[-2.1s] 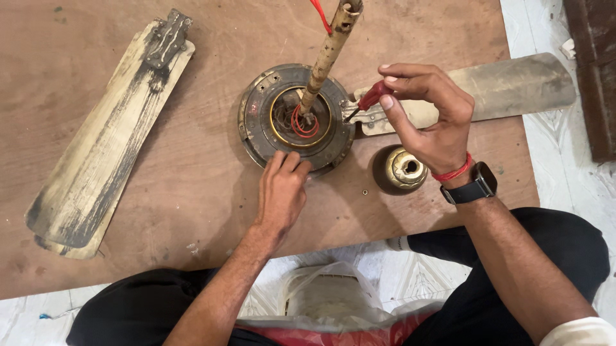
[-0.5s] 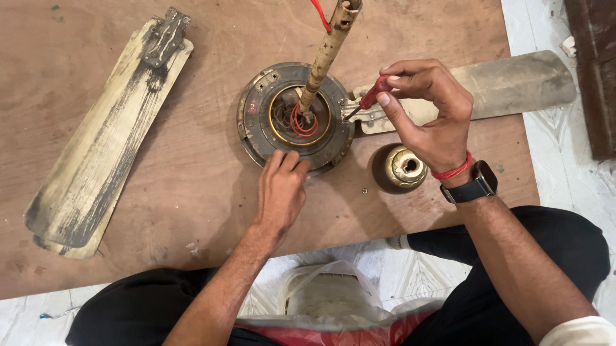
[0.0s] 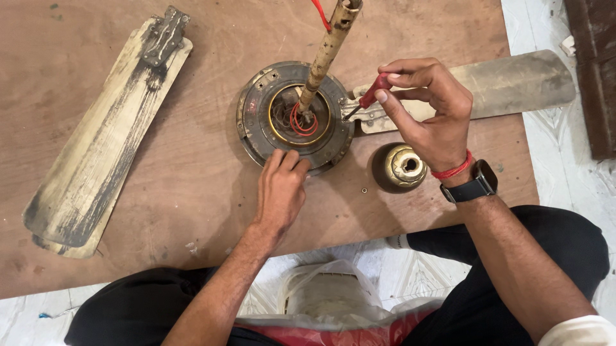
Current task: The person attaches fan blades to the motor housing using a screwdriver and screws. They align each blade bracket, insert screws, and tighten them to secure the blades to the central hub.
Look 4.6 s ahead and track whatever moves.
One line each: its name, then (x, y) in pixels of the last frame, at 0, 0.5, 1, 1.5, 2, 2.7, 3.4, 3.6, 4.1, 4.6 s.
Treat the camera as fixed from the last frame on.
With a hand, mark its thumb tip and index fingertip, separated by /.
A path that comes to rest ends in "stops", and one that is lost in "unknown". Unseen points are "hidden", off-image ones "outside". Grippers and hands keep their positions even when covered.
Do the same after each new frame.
right hand: (380, 90)/(395, 81) (378, 92)/(393, 78) (374, 96)/(389, 82) (374, 95)/(391, 80) (374, 96)/(390, 79) (369, 101)/(385, 83) (364, 104)/(367, 77) (367, 102)/(371, 78) (369, 98)/(378, 80) (373, 99)/(381, 77)

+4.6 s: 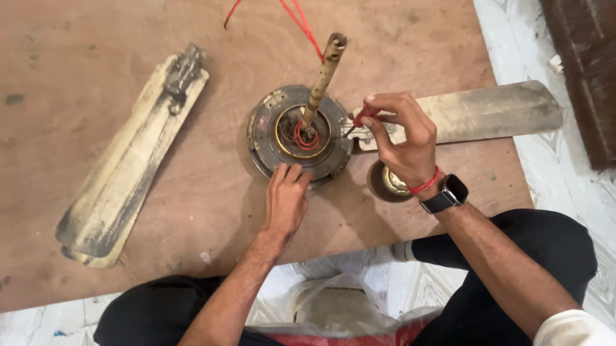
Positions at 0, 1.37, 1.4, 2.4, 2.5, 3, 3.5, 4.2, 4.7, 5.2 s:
red-handled screwdriver: (362, 117) (387, 234) (387, 235) (443, 193) (429, 184) (424, 166) (422, 166) (431, 173) stops
ceiling fan motor with downrod and one blade: (299, 134) (313, 141) (314, 140) (305, 141) (305, 138) (304, 134) (305, 121) (310, 118) stops
cream fan blade with black streaks: (132, 157) (132, 157) (132, 157) (132, 157) (132, 157) (132, 157) (132, 157) (132, 157) (125, 141) (123, 141)
left hand: (302, 188)/(308, 179) (286, 190)/(290, 170) (287, 190)/(291, 170) (308, 190)/(314, 177) (307, 190)/(313, 177) (305, 188)/(313, 175) (304, 173)/(308, 161) (191, 135)/(149, 107) (166, 150)/(97, 121) (159, 155)/(91, 117)
right hand: (366, 117)/(371, 98) (397, 207)/(386, 193) (396, 207)/(385, 193) (410, 181)/(418, 168) (400, 187)/(410, 164) (403, 180)/(415, 147) (405, 177)/(418, 145) (408, 173)/(418, 150) (404, 171)/(413, 150) (398, 171)/(408, 152)

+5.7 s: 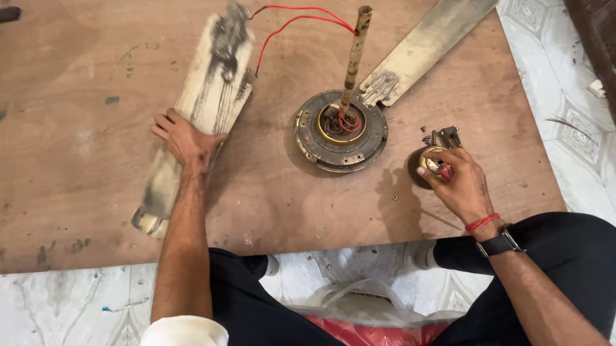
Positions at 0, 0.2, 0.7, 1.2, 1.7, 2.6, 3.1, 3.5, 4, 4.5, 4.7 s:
red-handled screwdriver: (447, 173) (445, 175) (435, 177) (404, 122) (385, 21) (391, 11) (402, 111) (402, 130) (412, 157) (405, 171) (403, 173)
cream fan blade with black streaks: (198, 120) (215, 88) (194, 48) (181, 78) (211, 98) (201, 105) (192, 105) (188, 103) (192, 112) (202, 132) (204, 141)
left hand: (224, 135)/(175, 115) (240, 113)/(185, 107) (217, 81)/(137, 55) (223, 103)/(148, 95) (267, 133)/(203, 115) (263, 129)/(197, 108) (264, 133)/(197, 108) (264, 135)/(197, 108) (250, 135)/(186, 109) (246, 154)/(193, 116) (248, 164)/(202, 121)
right hand: (421, 170)/(428, 154) (421, 172)/(428, 158) (415, 174)/(417, 163) (385, 128)/(388, 111) (354, 33)/(348, 11) (359, 19)/(386, 25) (380, 112)/(399, 118) (366, 113)/(390, 129) (366, 121)/(387, 136) (371, 123)/(383, 138) (369, 122)/(382, 140)

